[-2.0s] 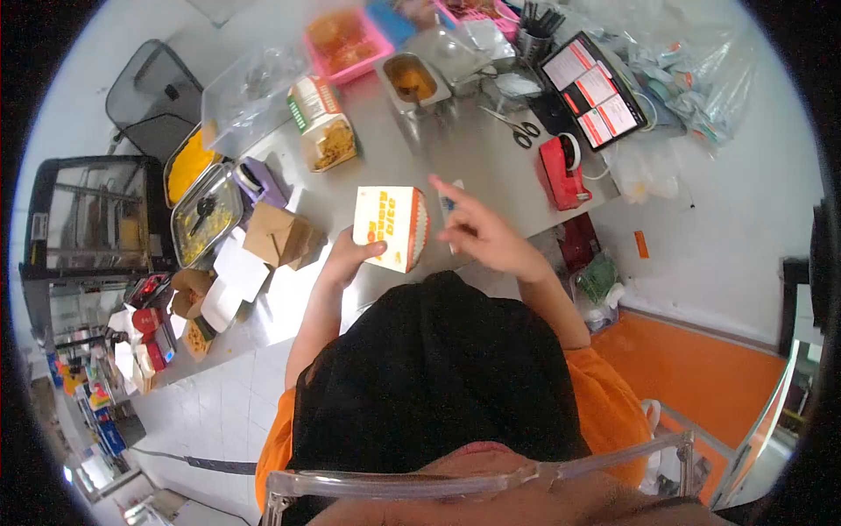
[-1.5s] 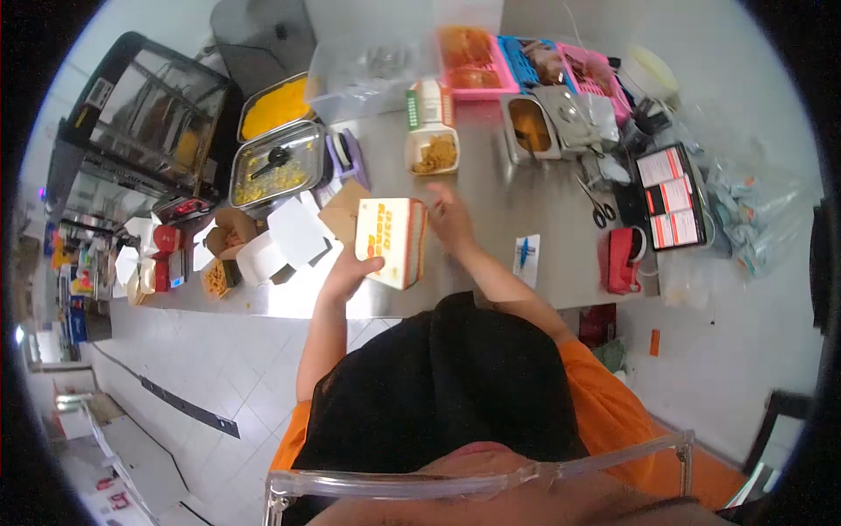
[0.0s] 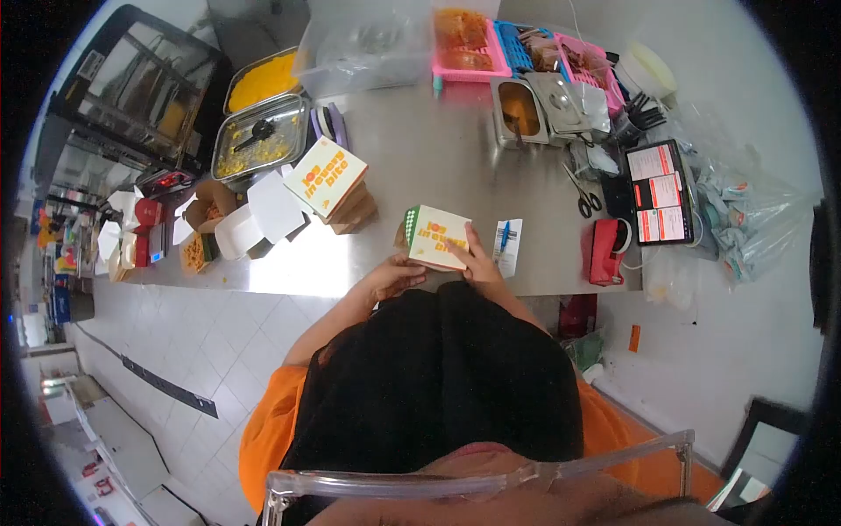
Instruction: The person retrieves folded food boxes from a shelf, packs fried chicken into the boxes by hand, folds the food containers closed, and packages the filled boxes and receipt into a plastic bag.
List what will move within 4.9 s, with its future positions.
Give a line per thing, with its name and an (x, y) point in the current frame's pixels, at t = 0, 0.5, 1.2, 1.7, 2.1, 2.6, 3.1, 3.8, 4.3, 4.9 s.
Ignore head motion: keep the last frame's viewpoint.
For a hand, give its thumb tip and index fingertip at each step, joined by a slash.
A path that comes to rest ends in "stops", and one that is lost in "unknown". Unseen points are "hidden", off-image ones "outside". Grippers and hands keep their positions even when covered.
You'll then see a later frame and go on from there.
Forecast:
cream printed food box: (436, 238) (433, 230) (436, 231) (443, 230) (476, 196) (427, 189) (439, 195) (440, 187) (471, 211) (492, 222)
white paper receipt: (509, 247) (509, 247) (509, 247) (509, 247) (509, 247) (506, 246) (532, 208) (474, 207) (496, 237) (536, 253)
left hand: (421, 264)/(429, 262) (412, 243)/(402, 250) (443, 238)/(413, 218) (452, 226)/(441, 226) (476, 193)/(480, 195) (420, 199)/(402, 184) (429, 206)/(406, 189) (447, 215)/(421, 182) (467, 237)/(475, 225) (506, 255)/(486, 221)
right hand: (460, 266)/(449, 244) (428, 258)/(428, 227) (618, 263)/(635, 264) (607, 289)/(605, 287) (557, 259)/(568, 250) (515, 235)/(522, 217) (537, 212)/(564, 197) (493, 234)/(490, 248) (510, 263)/(493, 245) (620, 260)/(619, 260)

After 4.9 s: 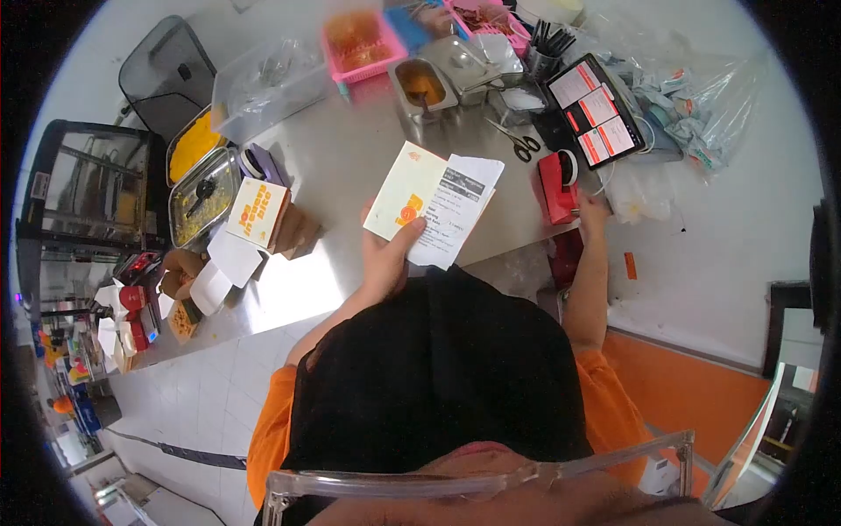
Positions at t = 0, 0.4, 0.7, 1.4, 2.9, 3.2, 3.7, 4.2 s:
cream printed food box: (413, 197) (419, 197) (412, 196) (166, 322) (181, 312) (186, 291) (222, 211) (261, 207)
white paper receipt: (455, 210) (456, 206) (448, 203) (182, 292) (193, 286) (207, 286) (221, 188) (268, 180)
left hand: (420, 223)/(394, 198) (425, 219)/(399, 199) (416, 216)/(396, 193) (185, 326)/(175, 318) (196, 316)/(184, 322) (217, 287)/(185, 299) (223, 241)/(232, 241) (262, 229)/(264, 214)
right hand: (577, 192)/(578, 192) (584, 219)/(579, 212) (578, 216)/(576, 209) (436, 174)/(450, 156) (258, 162)/(251, 160) (189, 283)/(164, 241) (218, 187)/(233, 183) (280, 187)/(285, 191)

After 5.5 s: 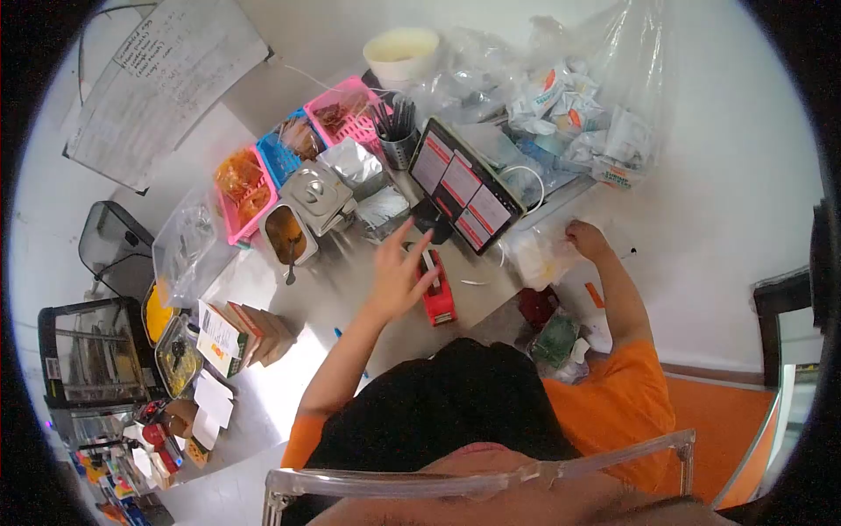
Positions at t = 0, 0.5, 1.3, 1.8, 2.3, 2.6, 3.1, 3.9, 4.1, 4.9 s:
clear plastic carrier bag: (552, 247) (592, 262) (328, 408) (317, 397) (372, 381) (402, 357) (349, 377) (352, 358) (332, 375) (296, 362)
left hand: (434, 272)/(429, 234) (450, 247)/(445, 248) (266, 427)/(264, 421) (274, 421)/(274, 418) (328, 400)/(325, 389) (369, 364)/(361, 349) (304, 395)/(294, 389) (332, 397)/(320, 385) (279, 388)/(284, 384) (259, 417)/(256, 413)
right hand: (569, 239)/(570, 235) (620, 256)/(619, 266) (366, 394)/(353, 389) (417, 210)/(421, 195) (419, 203)/(428, 189) (415, 209)/(422, 198) (376, 373)/(367, 346) (317, 384)/(333, 381) (344, 379)/(357, 377) (354, 351)/(333, 338)

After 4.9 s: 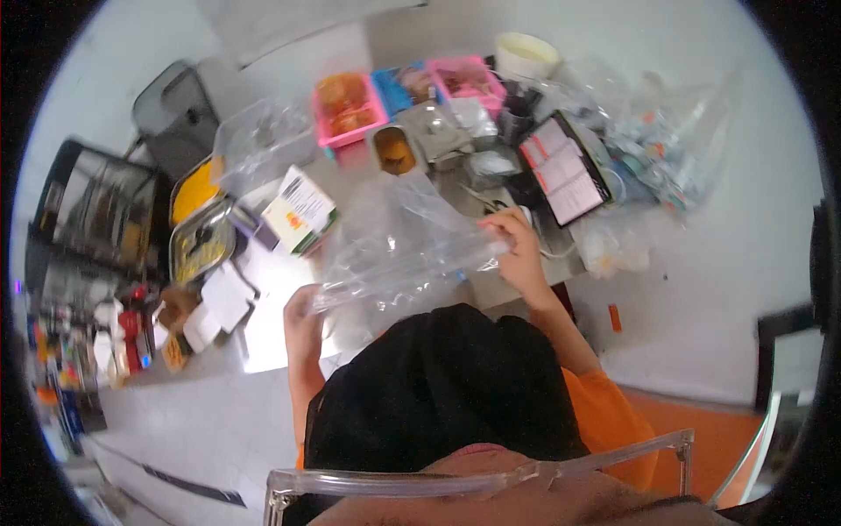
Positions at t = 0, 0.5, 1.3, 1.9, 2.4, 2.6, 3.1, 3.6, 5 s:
cream printed food box: (298, 213) (298, 213) (298, 213) (298, 220) (352, 271) (365, 278) stops
white paper receipt: (307, 199) (307, 199) (307, 199) (309, 198) (368, 253) (379, 263) stops
clear plastic carrier bag: (401, 250) (400, 325) (380, 294) (387, 303) (387, 303) (387, 303) (370, 292) (360, 287) (374, 287)
left hand: (325, 301)/(324, 295) (313, 360)/(318, 354) (331, 301)/(322, 294) (262, 231)/(295, 219) (324, 277)/(348, 269) (318, 277)/(309, 270) (320, 284)/(302, 281) (293, 284)/(298, 282) (299, 334)/(288, 319)
right hand: (495, 239)/(488, 217) (474, 277)/(459, 280) (381, 300)/(375, 291) (326, 192)/(322, 202) (380, 252)/(375, 248) (403, 240)/(404, 230) (406, 242)/(412, 224) (408, 222)/(401, 217) (573, 170)/(575, 139)

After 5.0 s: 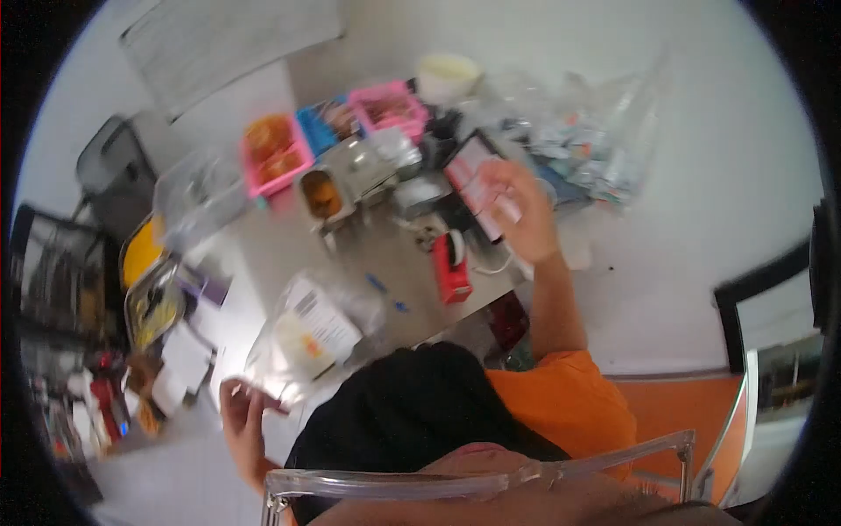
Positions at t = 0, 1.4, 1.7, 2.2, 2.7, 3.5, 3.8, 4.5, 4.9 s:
white paper receipt: (323, 317) (323, 317) (323, 317) (323, 317) (323, 317) (323, 317) (323, 317) (321, 307) (323, 298)
clear plastic carrier bag: (315, 339) (330, 330) (328, 328) (319, 347) (293, 409) (267, 425) (283, 418) (313, 355) (311, 338)
white and green sachets: hidden hidden hidden (615, 34) (295, 411) (260, 382) (290, 428) (374, 370) (371, 412)
left hand: (256, 394)/(243, 381) (258, 399)/(249, 392) (254, 397)/(240, 387) (276, 421)/(244, 394) (294, 485)/(248, 422) (276, 475)/(228, 409) (291, 485)/(240, 419) (330, 382)/(274, 350) (319, 364)/(273, 333)
right hand: (489, 198)/(486, 168) (594, 119)/(584, 111) (611, 111)/(605, 107) (625, 53)/(621, 44) (329, 391)/(323, 359) (312, 366)/(301, 353) (341, 402)/(325, 400) (395, 306)/(381, 287) (391, 365)/(370, 349)

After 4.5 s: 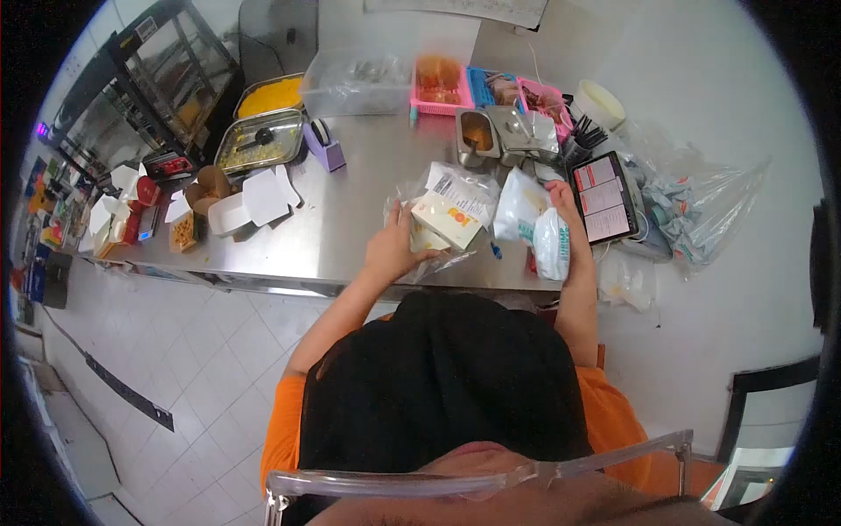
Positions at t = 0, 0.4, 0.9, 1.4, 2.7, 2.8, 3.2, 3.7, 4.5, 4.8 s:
cream printed food box: (451, 213) (448, 202) (437, 195) stops
clear plastic carrier bag: (443, 221) (446, 208) (440, 203) (407, 239) (442, 218) (449, 207) (460, 209) (454, 205) (459, 200) (458, 190)
white and green sachets: (532, 224) (506, 259) (458, 261) (464, 204) (433, 241) stops
left hand: (436, 257)/(402, 204) (433, 238)/(408, 192) (425, 246)/(392, 200) (394, 258)/(380, 227) (406, 206)/(397, 170) (419, 195)/(408, 158) (455, 216)/(434, 153) (450, 233)/(443, 180) (419, 229)/(420, 201) (422, 226)/(398, 190)
right hand: (555, 199)/(540, 190) (521, 248)/(511, 227) (467, 228)/(462, 218) (494, 212)/(534, 197) (479, 184)/(476, 177) (487, 166)/(473, 165) (451, 195)/(461, 166) (461, 216)/(456, 188) (557, 160)/(554, 156) (549, 134)/(554, 126)

